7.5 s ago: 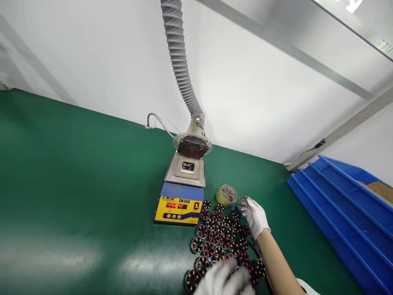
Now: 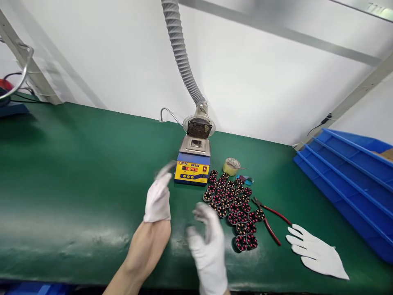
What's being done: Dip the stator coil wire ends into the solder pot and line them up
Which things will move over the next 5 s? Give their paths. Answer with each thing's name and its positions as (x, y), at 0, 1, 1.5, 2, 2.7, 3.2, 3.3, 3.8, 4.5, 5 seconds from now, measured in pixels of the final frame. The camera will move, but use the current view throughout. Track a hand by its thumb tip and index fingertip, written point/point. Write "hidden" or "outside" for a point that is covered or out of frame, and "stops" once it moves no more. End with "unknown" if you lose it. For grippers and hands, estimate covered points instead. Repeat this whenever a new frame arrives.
round stator with copper coils: hidden (204, 210) (206, 186) (209, 148) (204, 159) (204, 160) (203, 159) (197, 154) (202, 153) (199, 154)
left hand: (164, 205)/(173, 191) (202, 223)/(203, 221) (196, 194)/(195, 194) (205, 159)/(198, 135) (205, 164)/(205, 157) (206, 163)/(202, 157) (205, 165)/(201, 157) (194, 151)/(198, 153) (202, 157)/(204, 148) (182, 142)/(184, 139)
right hand: (190, 226)/(199, 208) (287, 155)/(264, 161) (240, 149)/(232, 150) (216, 154)/(216, 146) (231, 147)/(226, 148) (231, 148)/(230, 146) (215, 156)/(212, 147) (203, 152)/(202, 144) (211, 147)/(205, 143) (206, 148)/(201, 146)

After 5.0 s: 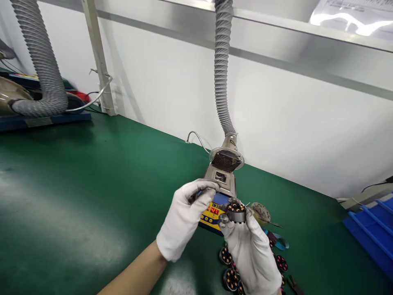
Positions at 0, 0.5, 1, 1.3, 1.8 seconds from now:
left hand: (219, 194)/(222, 190) (224, 199)/(226, 191) (240, 221)/(245, 212) (225, 203)/(223, 195) (232, 205)/(232, 188)
right hand: (248, 208)/(239, 200) (256, 205)/(247, 196) (251, 207)/(242, 198) (251, 212)/(237, 207) (228, 218)/(249, 217)

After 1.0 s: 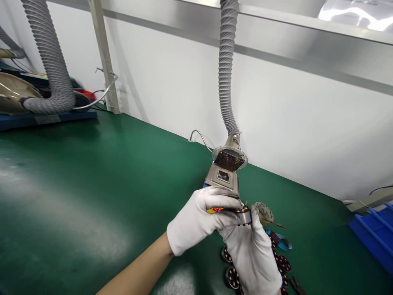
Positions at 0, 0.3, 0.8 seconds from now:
left hand: (244, 219)/(248, 210) (229, 201)/(227, 193) (235, 203)/(235, 187)
right hand: (255, 206)/(245, 196) (254, 210)/(241, 206) (231, 216)/(252, 215)

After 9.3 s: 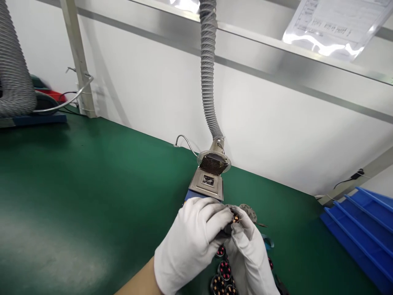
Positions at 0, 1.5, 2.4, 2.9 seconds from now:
left hand: (221, 225)/(233, 216) (222, 228)/(228, 206) (209, 199)/(208, 192) (213, 198)/(211, 189)
right hand: (238, 222)/(236, 208) (244, 211)/(228, 209) (226, 223)/(237, 211) (216, 229)/(237, 232)

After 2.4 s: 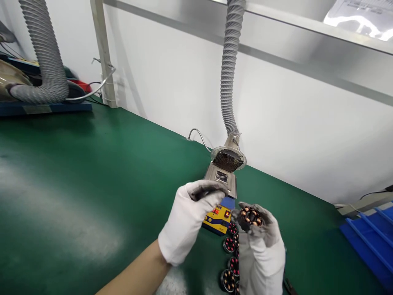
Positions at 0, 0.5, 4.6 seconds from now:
round stator with copper coils: (251, 220) (251, 226) (228, 176)
right hand: (246, 222)/(257, 211) (233, 226)/(258, 233) (234, 175)/(225, 171)

